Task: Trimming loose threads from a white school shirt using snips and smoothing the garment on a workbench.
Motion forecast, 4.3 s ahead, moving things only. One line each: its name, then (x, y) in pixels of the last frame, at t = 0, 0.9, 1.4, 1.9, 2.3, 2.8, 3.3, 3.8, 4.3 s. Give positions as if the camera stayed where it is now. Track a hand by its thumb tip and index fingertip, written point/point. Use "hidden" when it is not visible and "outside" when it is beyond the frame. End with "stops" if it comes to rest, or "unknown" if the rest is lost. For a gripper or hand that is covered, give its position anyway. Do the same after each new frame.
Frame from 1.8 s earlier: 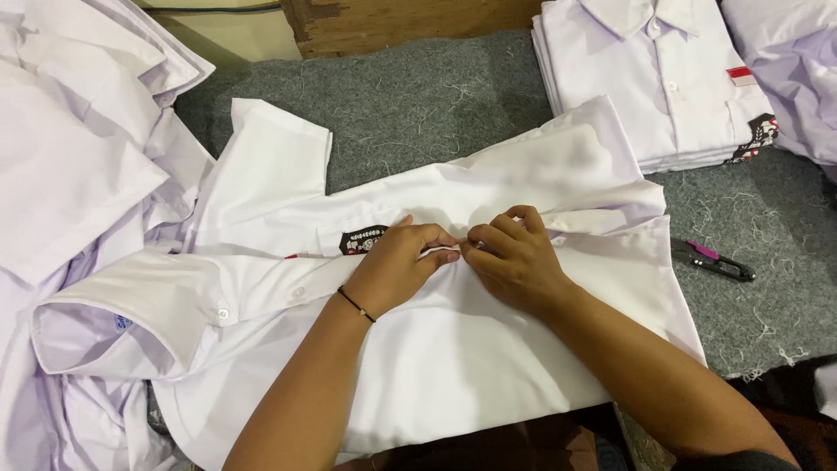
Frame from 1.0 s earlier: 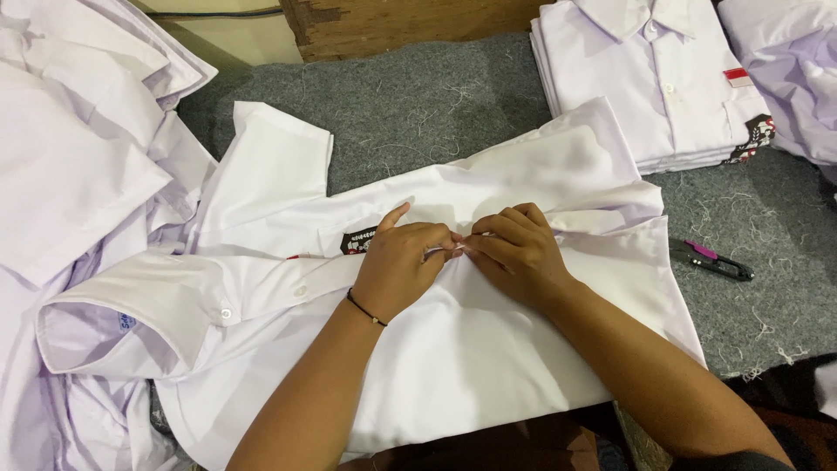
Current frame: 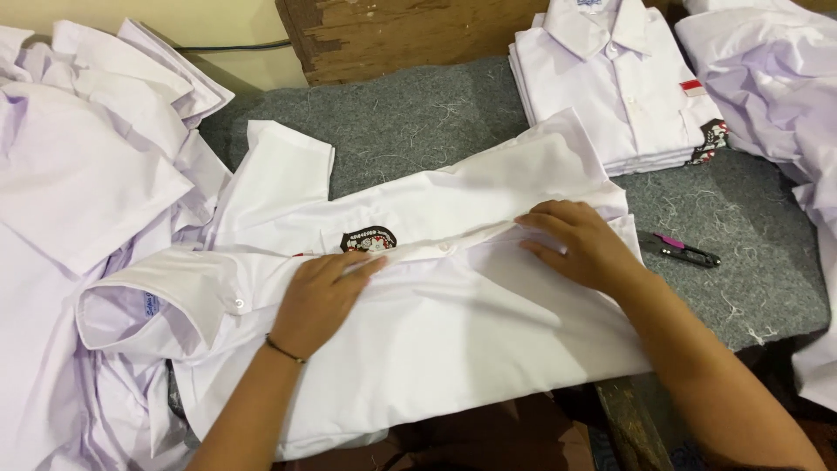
left hand: (363, 279)/(381, 263) (520, 220)/(522, 215) (521, 232)/(517, 235) (517, 231)/(520, 232) (520, 230)/(520, 233) (526, 240)/(523, 237) (523, 231)/(522, 235) (517, 235)/(525, 237) (482, 266)/(493, 245)
right hand: (527, 242)/(520, 223) (545, 248)/(541, 239) (534, 238)/(538, 237) (535, 237)/(540, 238) (533, 237)/(540, 238) (539, 238)/(542, 224) (538, 235)/(543, 239) (541, 227)/(545, 239) (538, 238)/(538, 228)

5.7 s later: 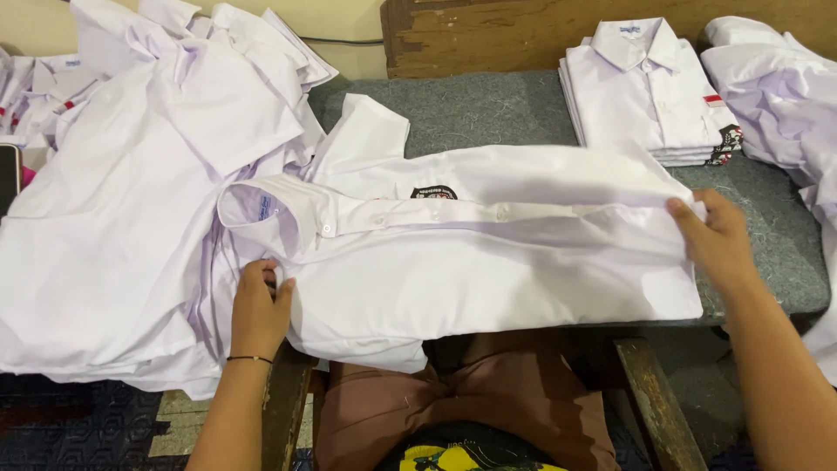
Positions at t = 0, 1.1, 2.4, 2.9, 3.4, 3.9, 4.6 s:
white school shirt with badge: (458, 242) (436, 264) (437, 327) (443, 287) (450, 277) (449, 272) (449, 235)
left hand: (289, 281)/(273, 266) (396, 331)/(398, 345) (293, 269)/(276, 253) (281, 222)/(261, 227) (331, 189)/(317, 184) (326, 186)/(324, 177) (438, 145)/(419, 145)
right hand: (672, 201)/(678, 217) (449, 192)/(457, 194) (517, 205)/(520, 189) (605, 174)/(628, 181) (577, 167)/(588, 171) (570, 159)/(583, 158) (466, 144)/(469, 145)

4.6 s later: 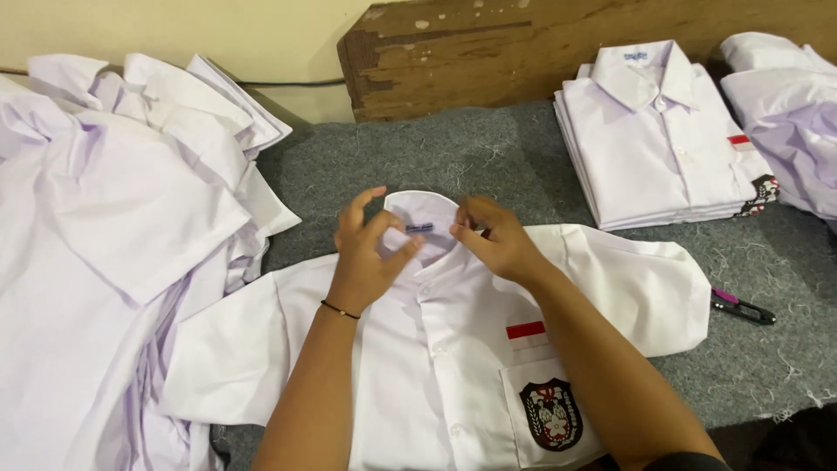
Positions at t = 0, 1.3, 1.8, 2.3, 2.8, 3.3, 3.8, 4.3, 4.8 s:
left hand: (420, 238)/(396, 235) (387, 225)/(390, 227) (385, 260)/(381, 239) (462, 308)/(455, 282) (440, 240)/(464, 215) (440, 221)/(442, 228) (436, 232)/(437, 222) (428, 230)/(422, 246) (429, 230)/(429, 233)
right hand: (454, 229)/(458, 230) (467, 268)/(481, 269) (465, 256)/(462, 258) (468, 244)/(469, 235) (460, 248)/(453, 252) (467, 256)/(469, 269) (468, 262)/(464, 274) (476, 262)/(475, 277) (477, 258)/(464, 257)

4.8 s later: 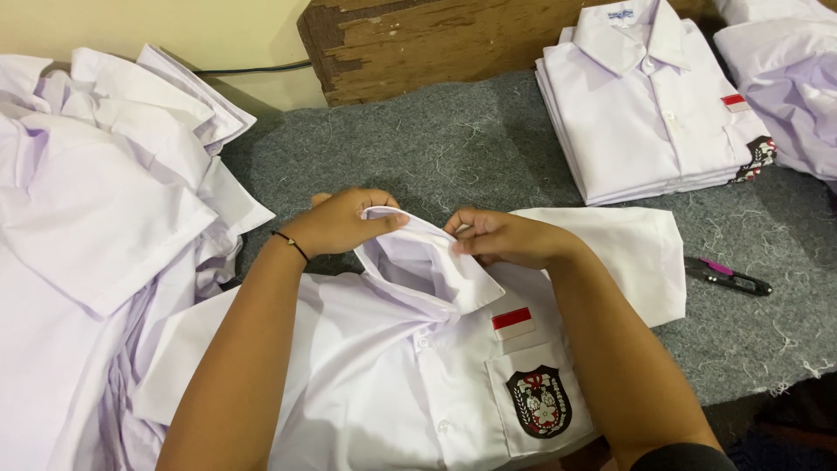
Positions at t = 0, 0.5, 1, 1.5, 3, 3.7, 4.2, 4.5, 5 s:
left hand: (400, 218)/(402, 221) (401, 214)/(397, 228) (396, 210)/(394, 220) (384, 229)/(402, 194) (394, 210)/(399, 214) (354, 237)/(366, 235) (354, 227)/(366, 227) (360, 235)/(368, 231) (381, 248)/(386, 273)
right hand: (454, 244)/(442, 243) (448, 228)/(437, 238) (429, 245)/(432, 240) (420, 267)/(433, 249) (434, 261)/(458, 271) (404, 241)/(415, 197) (421, 238)/(420, 246) (433, 234)/(430, 245) (425, 251)/(429, 243)

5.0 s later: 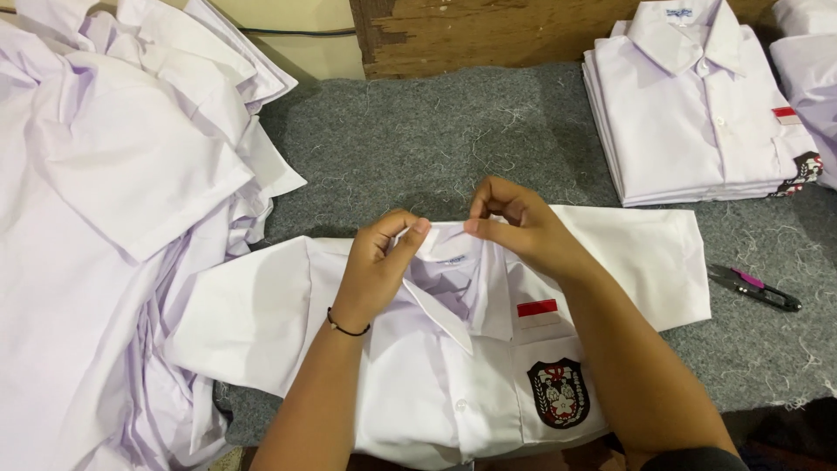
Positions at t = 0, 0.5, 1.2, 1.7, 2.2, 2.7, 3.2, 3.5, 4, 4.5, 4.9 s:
left hand: (425, 220)/(426, 246) (419, 218)/(427, 248) (420, 195)/(425, 217) (414, 209)/(427, 214) (404, 199)/(419, 206) (408, 226)/(412, 218) (401, 218)/(416, 209) (401, 216)/(417, 206) (405, 222)/(418, 217) (415, 255)/(401, 251) (385, 246)/(391, 233)
right hand: (468, 228)/(472, 220) (474, 231)/(474, 249) (470, 219)/(464, 214) (484, 209)/(477, 228) (462, 224)/(468, 189) (473, 207)/(475, 201) (480, 206)/(483, 200) (468, 227)/(463, 204) (470, 209)/(467, 207) (480, 203)/(479, 204) (483, 202)/(483, 209)

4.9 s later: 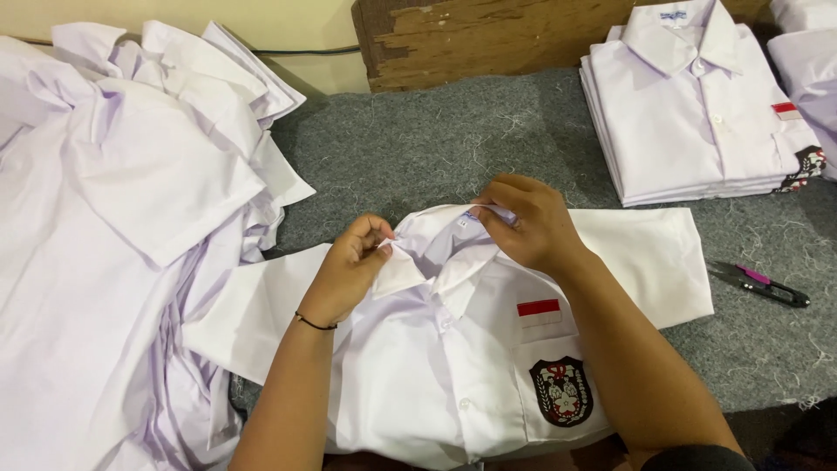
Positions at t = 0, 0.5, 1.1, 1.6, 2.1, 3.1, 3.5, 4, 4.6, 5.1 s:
left hand: (387, 249)/(393, 237) (376, 245)/(386, 229) (386, 235)/(398, 231) (400, 267)/(404, 224) (412, 300)/(417, 315) (412, 280)/(424, 228) (419, 262)/(409, 222) (402, 249)/(416, 221) (449, 271)/(442, 267) (467, 275)/(460, 269)
right hand: (479, 205)/(479, 211) (481, 208)/(484, 215) (478, 208)/(479, 213) (455, 231)/(444, 218) (454, 222)/(447, 221) (454, 217)/(445, 216) (469, 227)/(473, 206) (484, 208)/(464, 196) (454, 239)/(456, 240) (464, 206)/(489, 227)

